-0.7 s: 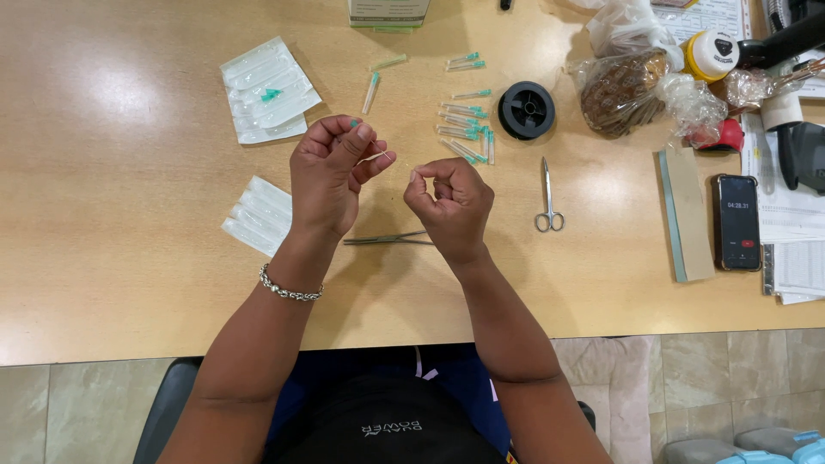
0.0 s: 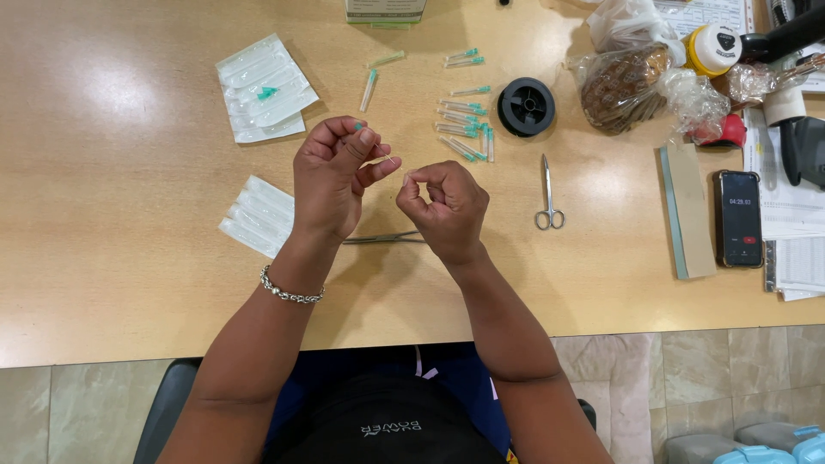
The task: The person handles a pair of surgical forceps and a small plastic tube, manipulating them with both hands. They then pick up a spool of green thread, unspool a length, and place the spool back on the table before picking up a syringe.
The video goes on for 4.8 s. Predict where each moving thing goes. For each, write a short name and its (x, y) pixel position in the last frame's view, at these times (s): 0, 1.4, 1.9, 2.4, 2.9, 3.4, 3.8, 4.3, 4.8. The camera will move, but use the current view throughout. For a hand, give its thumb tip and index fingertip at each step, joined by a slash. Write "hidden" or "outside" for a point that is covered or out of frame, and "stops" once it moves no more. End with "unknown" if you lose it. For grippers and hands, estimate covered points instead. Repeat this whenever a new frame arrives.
needle with green hub: (365, 133) (366, 135) (335, 120) (365, 134) (360, 130) (375, 137) (390, 151) (408, 167) (411, 171)
left hand: (368, 130)/(360, 128) (369, 129)/(362, 129) (337, 112)/(331, 114) (368, 128)/(358, 127) (368, 125)/(357, 122) (383, 135)/(370, 124) (421, 177)/(418, 162) (413, 167)/(408, 151) (423, 175)/(417, 161)
right hand: (410, 177)/(414, 178) (384, 181)/(410, 135) (396, 174)/(411, 169) (392, 172)/(419, 165) (386, 198)/(394, 172) (394, 185)/(394, 176) (413, 163)/(418, 145) (631, 126)/(624, 129) (415, 160)/(412, 142)

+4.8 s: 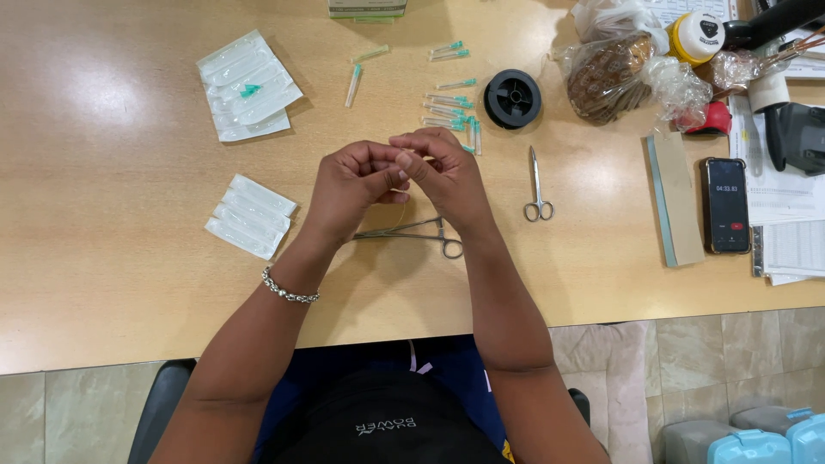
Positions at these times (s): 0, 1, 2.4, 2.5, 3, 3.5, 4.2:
needle with green hub: (396, 166) (402, 174) (410, 185) (410, 185) (412, 185) (379, 144) (377, 146)
left hand: (409, 169)/(402, 156) (407, 169)/(401, 157) (418, 184)/(409, 161) (419, 184)/(411, 164) (419, 185)/(411, 168) (380, 147)/(374, 137) (367, 135)/(357, 129)
right hand: (400, 155)/(396, 136) (423, 140)/(417, 133) (415, 149)/(419, 151) (415, 146)/(418, 147) (419, 140)/(420, 138) (434, 207)/(449, 133) (460, 251)/(451, 215)

